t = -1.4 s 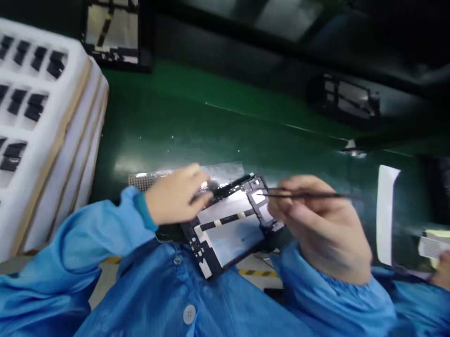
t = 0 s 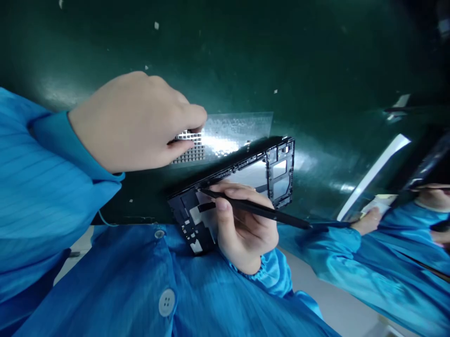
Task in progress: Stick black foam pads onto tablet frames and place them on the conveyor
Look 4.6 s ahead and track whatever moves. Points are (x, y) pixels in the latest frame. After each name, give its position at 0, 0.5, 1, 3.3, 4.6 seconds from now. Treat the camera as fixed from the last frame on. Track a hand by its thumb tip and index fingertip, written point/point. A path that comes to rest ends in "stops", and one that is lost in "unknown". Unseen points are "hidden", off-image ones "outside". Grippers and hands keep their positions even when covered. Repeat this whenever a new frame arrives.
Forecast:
black tweezers: (255, 208) (258, 123) (273, 115) (314, 132) (344, 166)
left hand: (181, 136)/(180, 130) (190, 135)/(180, 135) (184, 132)/(176, 136) (203, 138)/(187, 135) (200, 132)/(179, 123)
right hand: (214, 198)/(223, 192) (220, 146)/(220, 135) (225, 146)/(229, 138) (243, 155)/(244, 144) (283, 159)/(292, 152)

